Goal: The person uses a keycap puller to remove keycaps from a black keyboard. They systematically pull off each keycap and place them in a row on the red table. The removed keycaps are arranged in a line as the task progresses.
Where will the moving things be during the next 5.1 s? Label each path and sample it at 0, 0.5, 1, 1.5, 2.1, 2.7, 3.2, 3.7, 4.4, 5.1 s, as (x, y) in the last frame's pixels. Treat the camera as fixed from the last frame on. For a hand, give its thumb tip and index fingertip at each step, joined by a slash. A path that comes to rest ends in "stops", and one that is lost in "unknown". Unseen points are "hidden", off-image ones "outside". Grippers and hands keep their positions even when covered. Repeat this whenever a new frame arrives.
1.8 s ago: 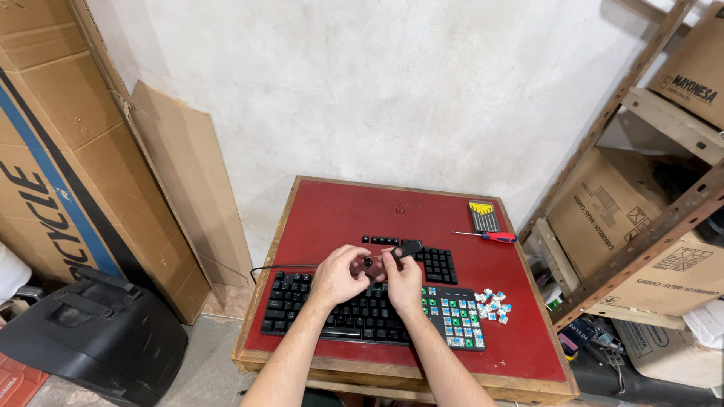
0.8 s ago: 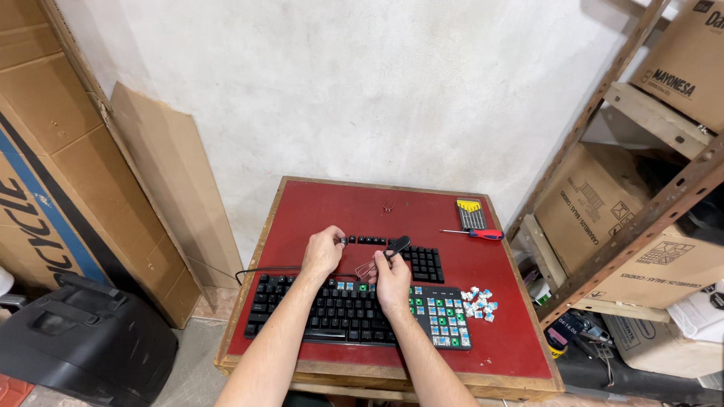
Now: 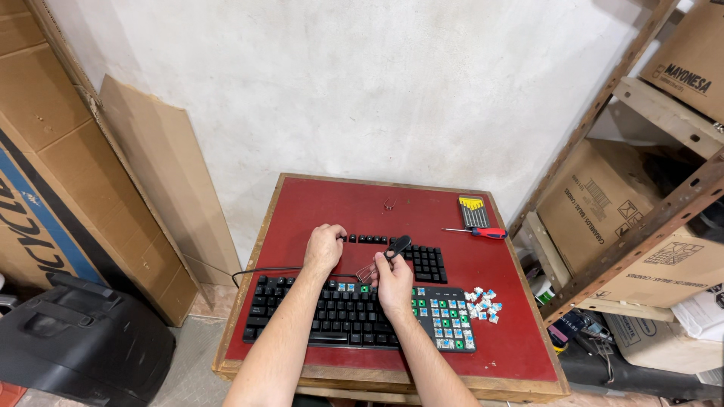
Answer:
black wire keycap puller: (393, 250) (391, 250) (390, 251) (379, 254) (338, 272) (383, 248) stops
black keycap: hidden hidden hidden hidden hidden (348, 258) (328, 251) (329, 237) stops
left hand: (340, 242)/(345, 236) (340, 242)/(343, 236) (341, 242)/(341, 237) (337, 243)/(339, 240) (322, 248)/(325, 246) (335, 270)/(339, 247) (335, 258)/(331, 248) (332, 244)/(331, 237) stops
right hand: (378, 255)/(373, 260) (376, 255)/(372, 260) (375, 256)/(371, 261) (366, 260)/(363, 262) (328, 279)/(329, 276) (365, 251)/(361, 247) (367, 248)/(363, 252) (366, 253)/(362, 257) stops

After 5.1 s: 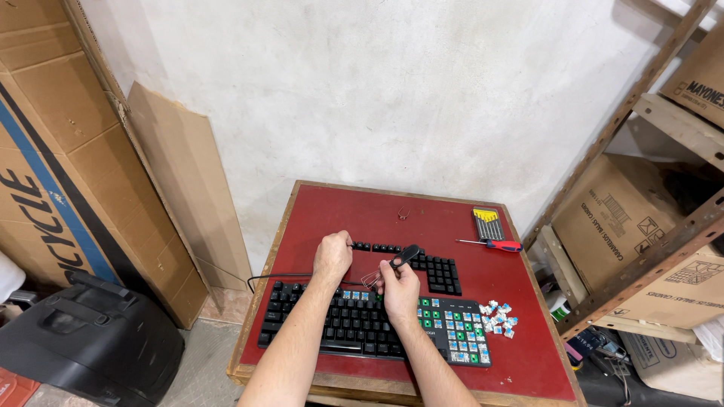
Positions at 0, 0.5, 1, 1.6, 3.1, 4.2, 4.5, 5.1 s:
black wire keycap puller: (399, 259) (396, 260) (362, 270) (368, 264) (357, 250) (378, 247) stops
black keycap: hidden hidden hidden (344, 282) (342, 271) (332, 256) (336, 247) (342, 243)
blue and white key switch: hidden hidden hidden hidden (349, 268) (371, 261) (377, 260) (378, 260)
left hand: (349, 249)/(349, 247) (347, 248)/(349, 246) (334, 258)/(336, 258) (329, 259)/(333, 259) (344, 279)/(347, 267) (338, 261)/(339, 250) (339, 254)/(339, 248) (341, 247)/(341, 240)
right hand: (382, 263)/(379, 267) (382, 262)/(378, 267) (349, 274)/(346, 272) (352, 269)/(348, 269) (348, 271)/(353, 274) (367, 263)/(370, 259) (372, 262)/(374, 260) (373, 261)/(374, 260)

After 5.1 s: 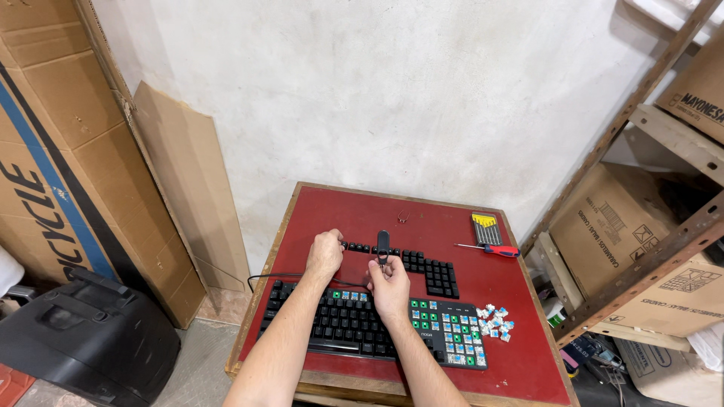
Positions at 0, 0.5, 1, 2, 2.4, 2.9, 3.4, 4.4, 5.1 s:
black wire keycap puller: (382, 248) (382, 247) (369, 249) (399, 281) (505, 295) (431, 268) (510, 307) (502, 332) (533, 346)
blue and white key switch: (378, 261) (377, 262) (366, 266) (398, 294) (502, 313) hidden hidden hidden hidden
left hand: (341, 248)/(342, 241) (342, 249)/(343, 241) (342, 248)/(342, 241) (330, 274)/(328, 276) (333, 274)/(330, 278) (329, 273)/(327, 276) (333, 274)/(330, 278) (330, 275)/(327, 283) (330, 276)/(327, 283)
right hand: (373, 262)/(374, 261) (372, 263)/(373, 261) (365, 266)/(368, 262) (395, 296)/(401, 288) (498, 318)/(505, 311) (445, 280)/(439, 275) (522, 312)/(513, 304) (517, 334)/(503, 327) (543, 349)/(527, 340)

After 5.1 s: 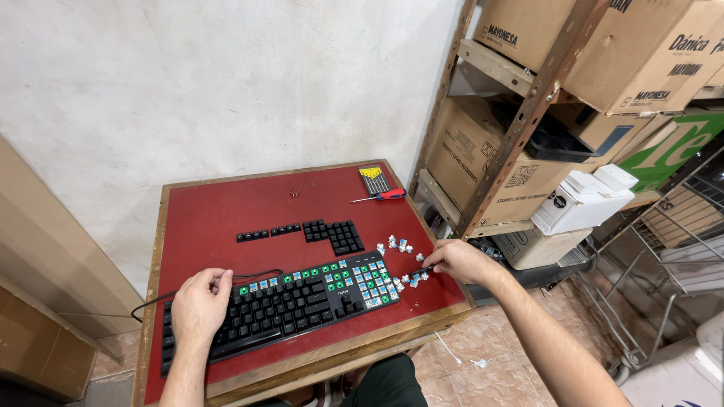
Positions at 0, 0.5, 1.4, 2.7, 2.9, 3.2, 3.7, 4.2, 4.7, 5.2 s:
black wire keycap puller: (430, 268) (418, 246) (350, 235) (255, 239) (259, 238) (262, 241) (277, 238) stops
black keycap: hidden hidden hidden (227, 274) (223, 276) (224, 273) (213, 250) (229, 239) stops
left hand: (228, 274)/(228, 283) (227, 275)/(228, 283) (228, 271)/(225, 275) (232, 284)/(223, 261) (234, 282)/(228, 268) (231, 282)/(225, 270) (219, 259)/(216, 250) (232, 244)/(226, 233) (227, 243)/(230, 237) (226, 244)/(228, 237)
right hand: (437, 268)/(424, 265) (431, 250)/(420, 243) (359, 246)/(352, 237) (247, 250)/(249, 245) (247, 248)/(250, 245) (250, 247)/(255, 246) (268, 243)/(270, 244) stops

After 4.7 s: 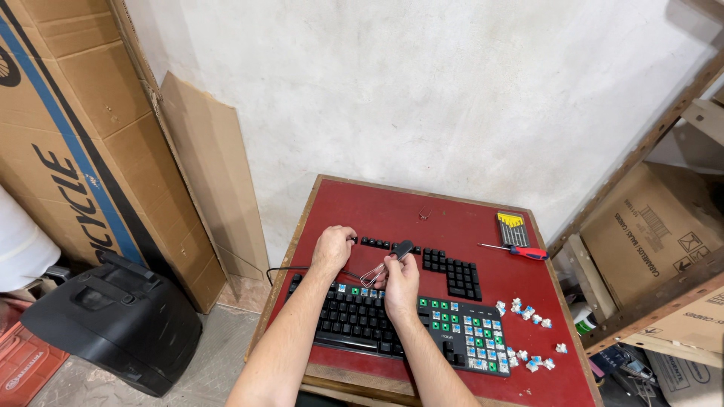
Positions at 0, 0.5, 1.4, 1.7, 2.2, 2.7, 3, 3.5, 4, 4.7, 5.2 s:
black wire keycap puller: (397, 254) (397, 254) (342, 273) (342, 268) (389, 251) (369, 252) (373, 259) (373, 261) (395, 258) stops
black keycap: hidden hidden hidden hidden (351, 263) (351, 262) (347, 266) (344, 268) (336, 255) (341, 238) (342, 238)
left hand: (351, 243)/(355, 238) (350, 243)/(354, 237) (325, 246)/(328, 245) (323, 248)/(328, 246) (348, 273)/(350, 259) (346, 270)/(350, 257) (347, 271)/(352, 261) (346, 269)/(350, 261) (339, 258)/(341, 247) (341, 245)/(341, 234) (340, 243)/(341, 233)
right hand: (388, 256)/(389, 258) (386, 258)/(388, 260) (334, 283)/(340, 276) (333, 281)/(339, 274) (377, 252)/(384, 251) (369, 269)/(370, 261) (349, 263)/(350, 263) (344, 266)/(344, 259) (378, 254)/(376, 255) stops

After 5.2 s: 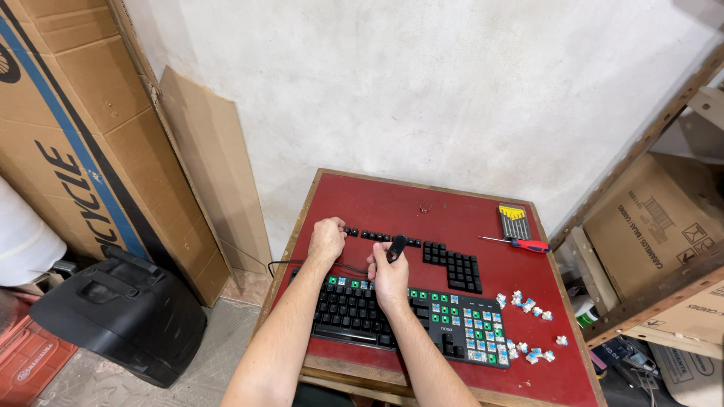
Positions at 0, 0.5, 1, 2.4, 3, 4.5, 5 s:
black wire keycap puller: (395, 249) (392, 250) (386, 254) (372, 259) (332, 264) (383, 250) (383, 252)
left hand: (344, 235)/(344, 226) (344, 236)/(343, 226) (333, 261)/(332, 265) (324, 252)/(332, 257) (309, 249)/(326, 251) (330, 248)/(328, 239) (333, 241)/(334, 230)
right hand: (377, 244)/(375, 247) (376, 245)/(373, 248) (370, 246)/(367, 251) (363, 266)/(359, 263) (317, 271)/(319, 271) (371, 252)/(368, 257) (370, 254)/(367, 262)

